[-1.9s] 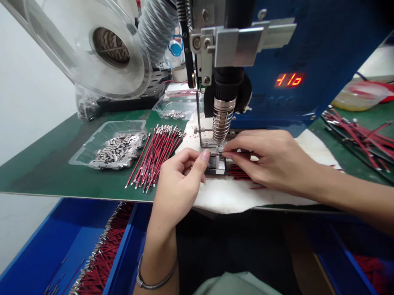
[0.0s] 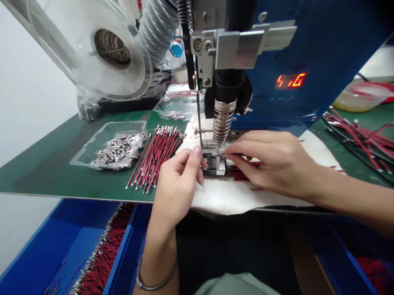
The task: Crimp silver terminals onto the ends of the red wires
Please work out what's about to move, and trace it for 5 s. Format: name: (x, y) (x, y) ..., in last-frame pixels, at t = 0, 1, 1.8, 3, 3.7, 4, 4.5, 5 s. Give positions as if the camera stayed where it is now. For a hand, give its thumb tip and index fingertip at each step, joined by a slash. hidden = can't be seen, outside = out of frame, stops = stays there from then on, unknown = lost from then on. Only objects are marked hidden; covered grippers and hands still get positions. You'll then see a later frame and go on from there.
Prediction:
red wire: (237, 157) (237, 156) (237, 156) (236, 156) (226, 157) (231, 161) stops
silver terminal: (216, 155) (216, 155) (216, 155) (216, 154) (216, 157) (221, 162) stops
left hand: (200, 147)/(204, 171) (202, 147)/(204, 172) (202, 150)/(203, 173) (212, 217)/(205, 234) (190, 206)/(185, 201) (191, 205)/(186, 199) (196, 205)/(191, 203) (203, 204)/(198, 203)
right hand: (230, 153)/(228, 161) (230, 153)/(226, 162) (230, 153)/(226, 160) (229, 154)/(230, 163) (236, 155)/(230, 161) (242, 161)/(233, 167) (240, 160)/(237, 163) (240, 160)/(237, 169)

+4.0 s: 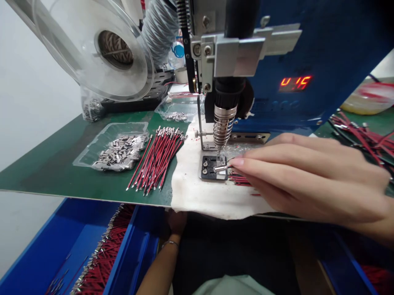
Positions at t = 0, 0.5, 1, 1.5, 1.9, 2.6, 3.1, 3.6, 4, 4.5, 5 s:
red wire: (231, 166) (233, 166) (233, 168) (231, 166) (231, 162) (232, 163) (232, 162) (232, 164) (243, 166) (245, 161) (234, 164)
left hand: (192, 206)/(187, 200) (197, 206)/(192, 204) (203, 206)/(199, 204) (204, 240)/(200, 246) (209, 160)/(190, 188) (218, 169)/(192, 192) (212, 166)/(191, 193) stops
right hand: (242, 167)/(233, 173) (241, 166)/(237, 170) (240, 166)/(237, 177) (236, 163)/(235, 172) (236, 161)/(234, 169) (237, 160)/(236, 167) (238, 159)/(236, 170) stops

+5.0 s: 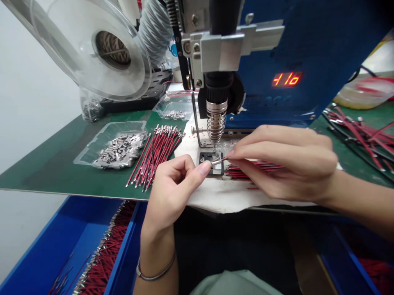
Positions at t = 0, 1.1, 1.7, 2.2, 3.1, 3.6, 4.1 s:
red wire: (227, 158) (236, 155) (226, 160) (226, 160) (226, 160) (233, 153) (272, 166)
silver terminal: (217, 161) (221, 159) (217, 165) (216, 164) (216, 161) (222, 155) (246, 162)
left hand: (208, 162)/(186, 187) (213, 164)/(186, 189) (208, 163)/(186, 189) (209, 163)/(186, 189) (207, 162)/(186, 188) (211, 170)/(216, 190) (270, 179)/(277, 200)
right hand: (234, 156)/(230, 165) (232, 156)/(227, 166) (233, 158)/(230, 166) (232, 158)/(229, 165) (232, 158)/(227, 167) (239, 153)/(238, 167) (255, 167)/(258, 185)

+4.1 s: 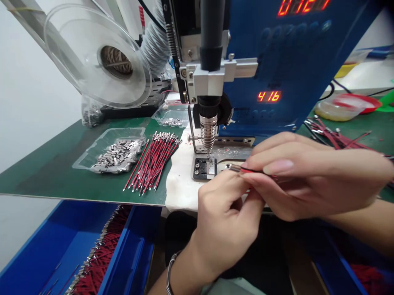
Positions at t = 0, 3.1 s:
left hand: (256, 183)/(262, 202) (129, 155)/(130, 155)
right hand: (241, 172)/(245, 188) (261, 170)/(277, 173)

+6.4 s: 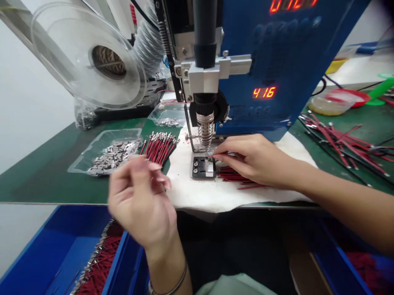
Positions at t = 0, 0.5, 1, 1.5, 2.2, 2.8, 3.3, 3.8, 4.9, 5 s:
red wire: (215, 156) (218, 158) (216, 158) (218, 156) (218, 156) hidden hidden (225, 163) (214, 158) (215, 158)
silver terminal: hidden hidden (193, 148) (202, 153) (203, 155) (202, 154) (204, 153) (203, 152) (205, 156) (206, 156)
left hand: (149, 149)/(158, 160) (180, 140)/(177, 146) (196, 149)/(192, 145) (200, 150)/(200, 153) (202, 152)/(200, 157) (201, 152)/(198, 159) (201, 152)/(199, 158) (202, 151)/(201, 155) (205, 152)/(203, 158) (205, 153)/(203, 158)
right hand: (217, 156)/(214, 161) (217, 158)/(218, 163) (219, 155)/(224, 161) (217, 155)/(214, 163) (217, 155)/(216, 162) unknown

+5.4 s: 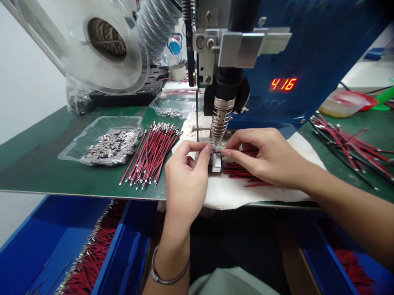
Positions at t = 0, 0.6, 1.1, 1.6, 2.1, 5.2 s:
red wire: (225, 151) (226, 150) (226, 151) (226, 153) (226, 151) (270, 223)
left hand: (214, 144)/(210, 152) (211, 146)/(210, 151) (209, 148)/(209, 153) (182, 148)/(182, 149) (166, 148)/(173, 145) (206, 144)/(205, 148)
right hand: (223, 151)/(229, 159) (224, 151)/(230, 159) (225, 150)/(230, 158) (226, 152)/(231, 161) (227, 150)/(234, 159) (260, 206)/(266, 215)

